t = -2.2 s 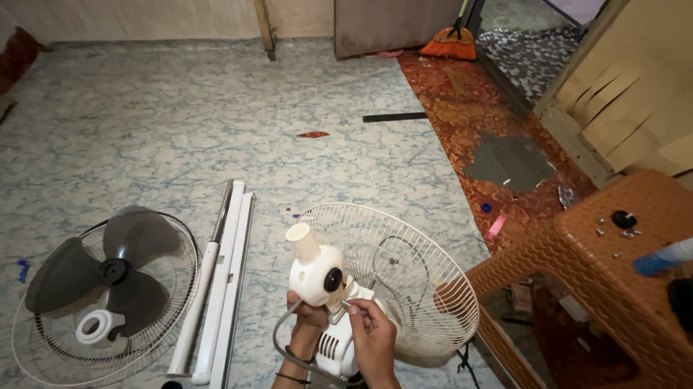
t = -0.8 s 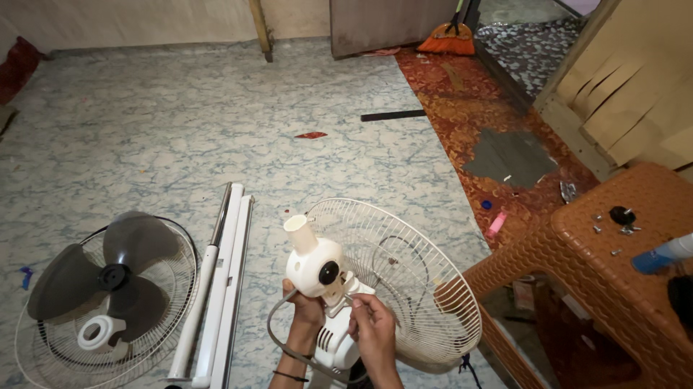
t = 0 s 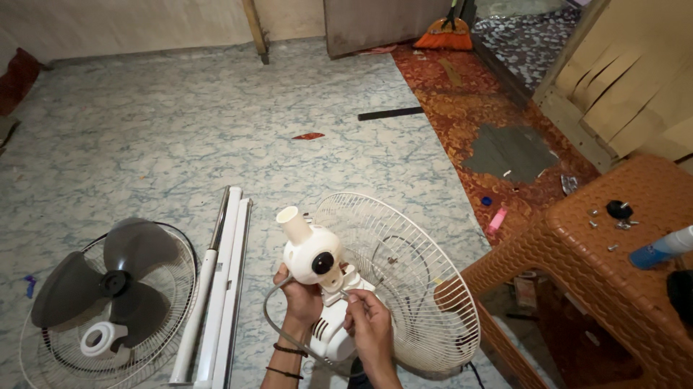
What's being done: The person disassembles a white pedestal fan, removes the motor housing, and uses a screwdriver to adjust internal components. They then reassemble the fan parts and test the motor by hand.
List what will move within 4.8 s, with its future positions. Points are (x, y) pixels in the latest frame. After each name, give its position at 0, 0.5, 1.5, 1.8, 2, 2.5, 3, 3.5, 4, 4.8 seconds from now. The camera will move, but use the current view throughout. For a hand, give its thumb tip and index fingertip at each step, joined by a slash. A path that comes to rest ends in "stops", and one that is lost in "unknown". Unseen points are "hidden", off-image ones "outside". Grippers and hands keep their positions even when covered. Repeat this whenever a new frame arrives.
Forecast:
white fan motor head with neck and rear grille: (349, 303) (345, 302) (345, 315) (351, 310) (359, 307) (361, 304) (364, 307) (372, 305) stops
left hand: (281, 263)/(310, 247) (272, 262)/(307, 242) (280, 275)/(323, 264) (286, 273)/(319, 257) (293, 261)/(324, 248) (298, 257)/(329, 243) (308, 258)/(341, 250) (321, 260)/(353, 256) (323, 260)/(349, 252) (324, 257)/(351, 248)
right hand: (351, 298)/(345, 296) (344, 300)/(339, 298) (332, 313)/(328, 321) (361, 319)/(354, 327) (386, 335)/(378, 335) (372, 313)/(375, 314) (368, 316)/(376, 320) (377, 315)/(373, 320) stops

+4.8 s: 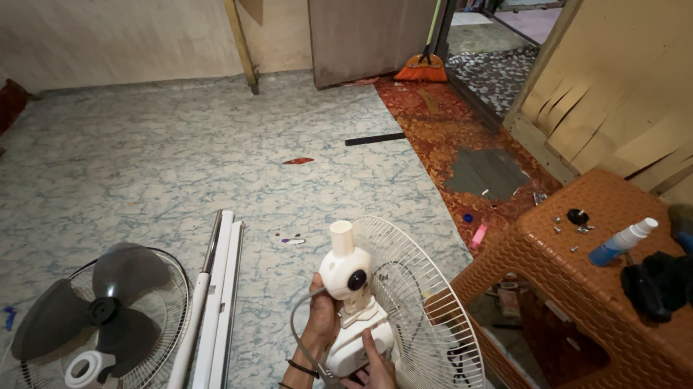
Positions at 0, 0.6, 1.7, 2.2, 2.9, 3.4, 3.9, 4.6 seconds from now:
white fan motor head with neck and rear grille: (362, 321) (369, 319) (381, 311) (381, 310) (393, 306) (394, 307) (402, 305) (404, 307)
left hand: (314, 275)/(341, 266) (330, 276)/(351, 264) (351, 254)/(372, 241) (350, 256)/(375, 247) (366, 251)/(385, 238) (371, 242)/(395, 234) (386, 246)/(405, 232) (389, 247)/(410, 234)
right hand: (369, 332)/(363, 339) (374, 333)/(371, 339) (388, 326)/(375, 336) (388, 322)/(377, 331) (400, 320)/(383, 326) (400, 322)/(387, 323) (406, 314)/(383, 318) (406, 319)/(386, 319)

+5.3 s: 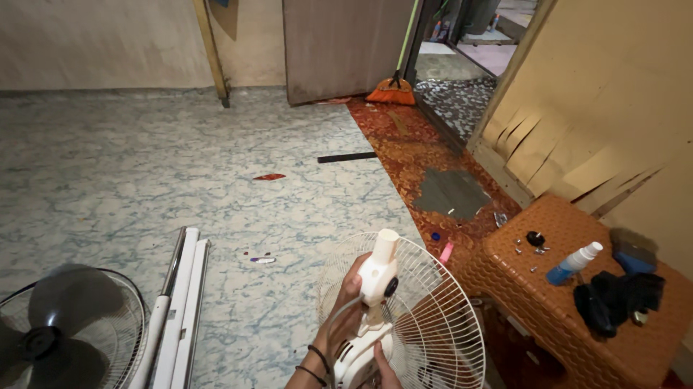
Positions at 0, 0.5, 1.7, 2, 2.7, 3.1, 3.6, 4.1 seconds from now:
white fan motor head with neck and rear grille: (374, 331) (376, 331) (367, 340) (363, 339) (360, 338) stops
long silver metal bolt: hidden hidden (398, 353) (391, 334) (383, 320) stops
left hand: (359, 274)/(382, 254) (375, 270)/(390, 255) (368, 275)/(371, 268) (361, 267)/(368, 272) (351, 271)/(366, 261) (349, 283)/(363, 261) (344, 295)/(357, 257) (344, 293)/(357, 259)
right hand: (379, 342)/(363, 337) (388, 346)/(374, 342) (373, 353)/(391, 339) (360, 336)/(382, 323) (352, 330)/(380, 318) stops

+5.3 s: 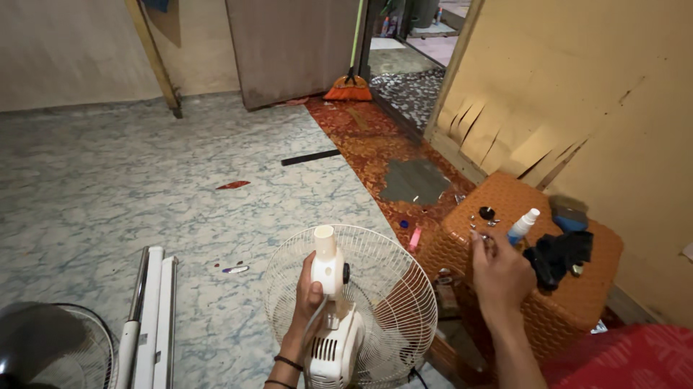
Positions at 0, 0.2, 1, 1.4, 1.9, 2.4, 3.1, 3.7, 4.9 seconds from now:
left hand: (318, 283)/(324, 250) (319, 283)/(325, 250) (320, 285)/(331, 251) (330, 285)/(338, 253) (349, 314)/(348, 283) (351, 312)/(351, 284) (351, 312)/(353, 285) (352, 315)/(353, 286) (341, 306)/(349, 285)
right hand: (476, 237)/(483, 239) (475, 237)/(484, 233) (362, 290)/(381, 250) (329, 259)/(339, 234) (331, 271)/(341, 243) (330, 273)/(343, 247) (337, 268)/(345, 246) (334, 285)/(345, 260) (337, 263)/(346, 247)

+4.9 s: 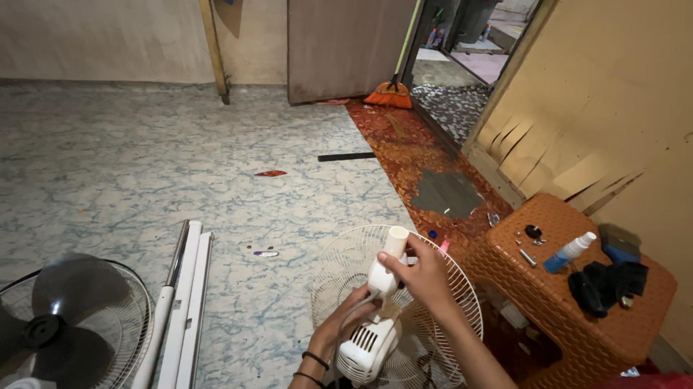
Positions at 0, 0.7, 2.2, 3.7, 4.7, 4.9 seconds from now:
white fan motor head with neck and rear grille: (377, 323) (379, 323) (373, 310) (396, 357) (403, 363) (404, 362)
left hand: (374, 301)/(382, 283) (385, 303)/(387, 285) (379, 356)/(350, 305) outside/(396, 351) (418, 386)/(415, 366) (418, 385)/(416, 369)
right hand: (381, 257)/(390, 244) (399, 245)/(400, 236) (403, 244)/(403, 237) (454, 272)/(434, 280) (463, 271)/(444, 281) (464, 272)/(445, 283)

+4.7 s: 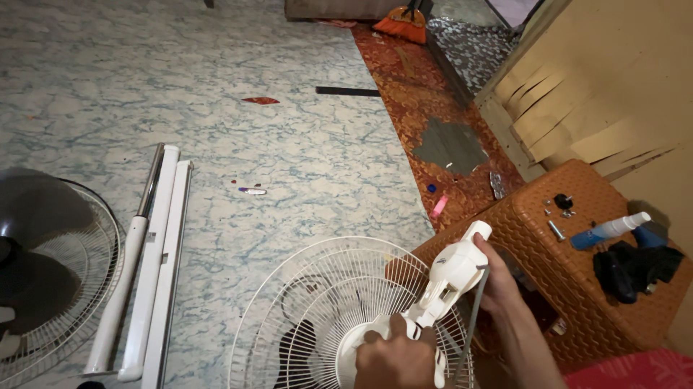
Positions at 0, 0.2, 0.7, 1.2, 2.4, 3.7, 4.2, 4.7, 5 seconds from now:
white fan motor head with neck and rear grille: (403, 326) (404, 326) (403, 327) (404, 330) (400, 333) (353, 341) (326, 337) (317, 339) (314, 339)
left hand: (422, 355)/(420, 334) (421, 354)/(420, 337) (421, 350)/(421, 332) (425, 356)/(428, 332) (419, 357)/(416, 341) (322, 361)/(327, 319) (283, 364)/(297, 324) (273, 368)/(289, 325) (271, 370)/(285, 328)
right hand: (479, 237)/(454, 245) (480, 239)/(455, 248) (480, 240)/(457, 245) (479, 240)/(452, 248) (476, 243)/(454, 247) (379, 244)/(380, 245) (333, 241)/(345, 236) (320, 241)/(334, 237) (317, 239)/(333, 238)

